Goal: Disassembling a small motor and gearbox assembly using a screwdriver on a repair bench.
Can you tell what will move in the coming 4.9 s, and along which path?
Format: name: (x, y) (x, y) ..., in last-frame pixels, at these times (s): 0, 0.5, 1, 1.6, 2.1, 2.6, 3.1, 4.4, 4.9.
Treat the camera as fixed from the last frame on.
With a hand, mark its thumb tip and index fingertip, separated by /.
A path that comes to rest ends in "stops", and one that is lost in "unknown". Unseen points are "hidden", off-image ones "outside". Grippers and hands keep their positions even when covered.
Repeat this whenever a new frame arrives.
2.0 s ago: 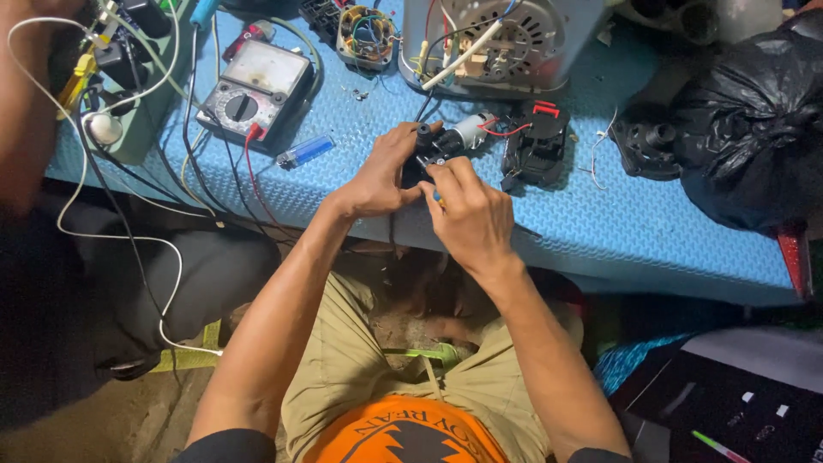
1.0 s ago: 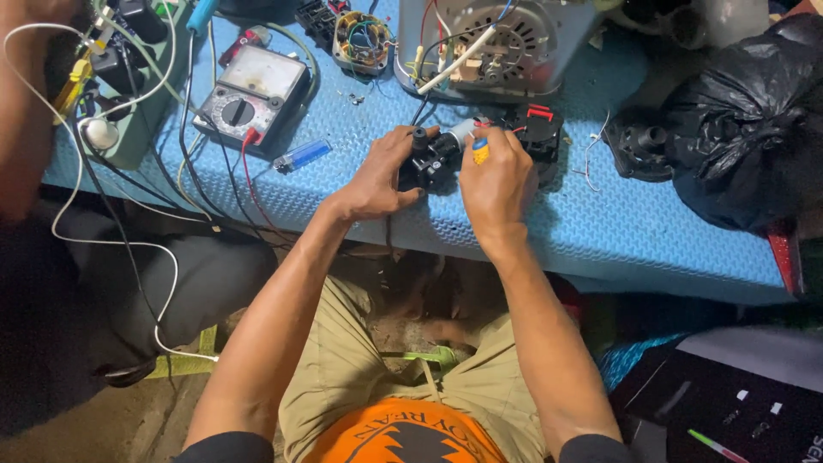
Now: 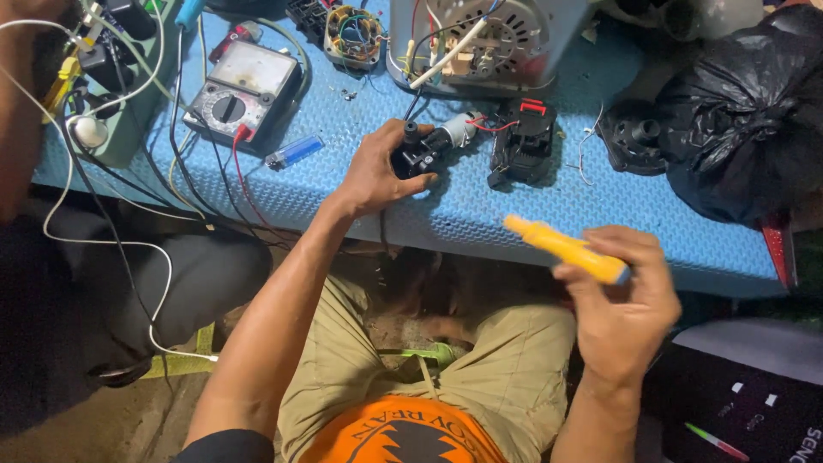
yellow-handled screwdriver: (559, 247) (483, 227) (476, 213) (483, 211) (481, 202) (474, 199) (475, 200) (473, 203) (477, 209)
right hand: (557, 258)/(590, 246) (482, 237)/(483, 208) (476, 222)/(477, 195) (488, 203)/(471, 188) (477, 212)/(469, 182) (476, 201)/(466, 184) (467, 207)/(463, 177) (479, 209)/(479, 200) (487, 201)/(475, 200)

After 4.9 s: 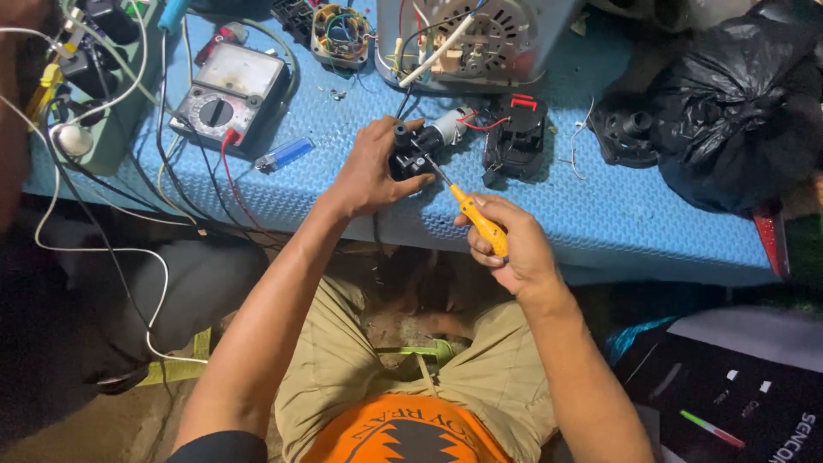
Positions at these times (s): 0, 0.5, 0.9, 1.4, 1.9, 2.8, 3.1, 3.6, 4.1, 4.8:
right hand: (477, 200)/(464, 199) (472, 206)/(474, 197) (468, 210)/(462, 201) (504, 219)/(511, 208) (492, 222)/(495, 212) (502, 218)/(500, 214) (480, 226)/(496, 206) (488, 226)/(494, 214) (495, 226)/(488, 225) (489, 220)/(506, 204)

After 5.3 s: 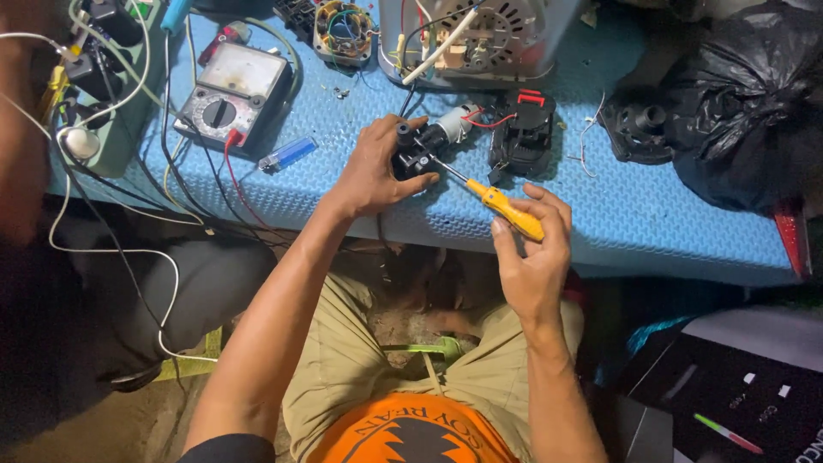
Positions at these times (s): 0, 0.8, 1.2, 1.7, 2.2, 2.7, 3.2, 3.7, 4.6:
yellow-handled screwdriver: (490, 197) (486, 203) (485, 202) (496, 203) (588, 165) (572, 181) stops
right hand: (498, 222)/(513, 206) (505, 222)/(508, 212) (510, 222)/(510, 208) (510, 223)/(515, 212) (593, 183)/(605, 179) (514, 177)/(538, 168) (503, 161)/(545, 129) (507, 173)/(546, 132) (434, 161)/(431, 156)

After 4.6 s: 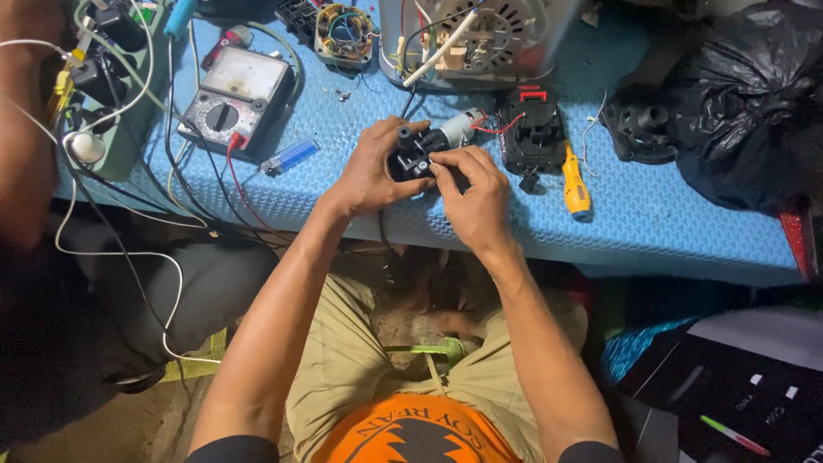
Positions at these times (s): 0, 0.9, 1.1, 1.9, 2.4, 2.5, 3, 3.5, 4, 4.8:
square black gearbox cover: (415, 166) (415, 166) (415, 163) (421, 175) (423, 179) (423, 179) (432, 186) (458, 173) stops
left hand: (438, 187)/(430, 123) (434, 192)/(427, 122) (431, 183)/(427, 126) (416, 146)/(427, 128) (414, 149)/(427, 126) (415, 149)/(427, 126) (415, 145)/(429, 125) (405, 138)/(424, 119) (410, 148)/(418, 117) (406, 141)/(409, 117)
right hand: (434, 161)/(431, 156) (469, 148)/(467, 139) (469, 147)/(466, 135) (415, 188)/(421, 158) (412, 184)/(418, 160) (411, 182)/(418, 162) (415, 185)/(431, 171) (439, 188)/(459, 141) (450, 191)/(462, 145) (451, 195)/(463, 150)

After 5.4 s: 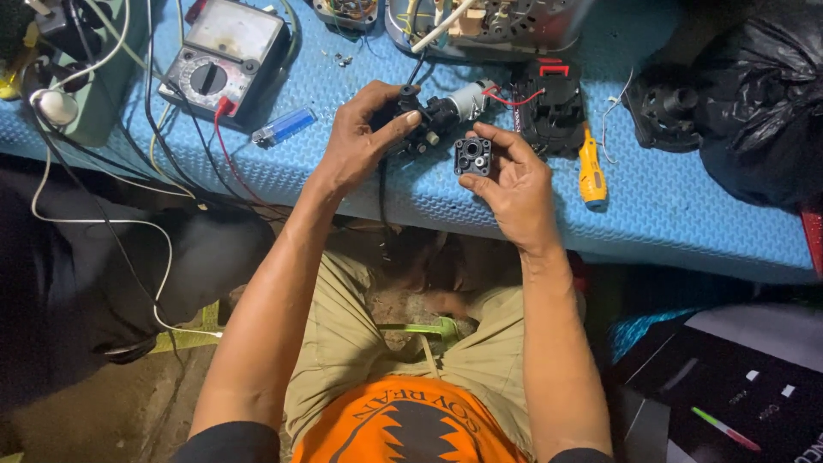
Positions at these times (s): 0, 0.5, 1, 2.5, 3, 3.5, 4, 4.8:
square black gearbox cover: (472, 157) (471, 163) (471, 163) (433, 300) (476, 183) (477, 150) stops
left hand: (415, 115)/(419, 94) (416, 117)/(420, 94) (415, 117)/(419, 94) (421, 121)/(417, 96) (419, 114)/(417, 98) (413, 108)/(411, 103) (412, 110)/(408, 113) (419, 113)/(416, 110)
right hand: (459, 178)/(478, 128) (458, 184)/(474, 134) (458, 186)/(474, 135) (432, 313)/(416, 290) (450, 200)/(478, 155) (452, 152)/(486, 124) (459, 151)/(482, 131) (462, 152)/(487, 127)

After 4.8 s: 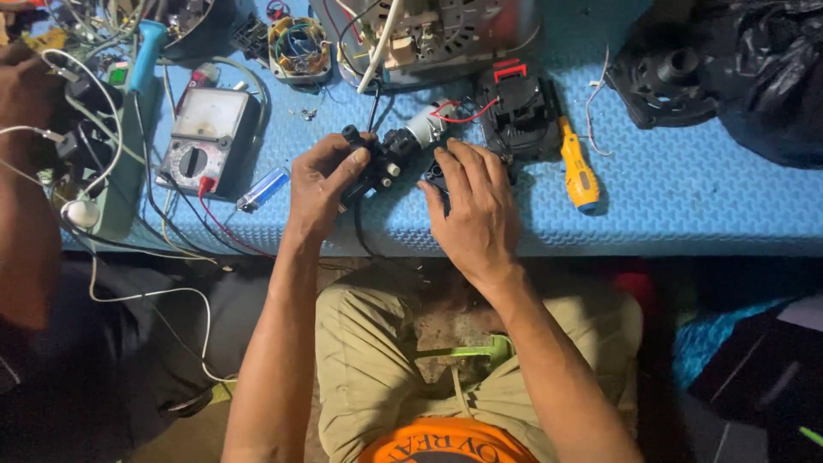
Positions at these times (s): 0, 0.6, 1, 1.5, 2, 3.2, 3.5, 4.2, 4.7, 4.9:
silver motor with black gearbox: (399, 145) (403, 149) (398, 156) (389, 159) stops
small black wired switch: hidden hidden hidden hidden hidden hidden hidden hidden (492, 186) (506, 175)
left hand: (367, 151)/(368, 146) (378, 162)/(373, 138) (354, 169)/(365, 131) (370, 183)/(373, 141) stops
right hand: (420, 179)/(436, 150) (420, 179)/(441, 146) (416, 180)/(436, 148) (403, 192)/(406, 179) (391, 184)/(386, 170) (392, 178)/(387, 175) (392, 180)/(388, 171) (434, 188)/(418, 172) (502, 179)/(505, 152) (527, 158)/(526, 134)

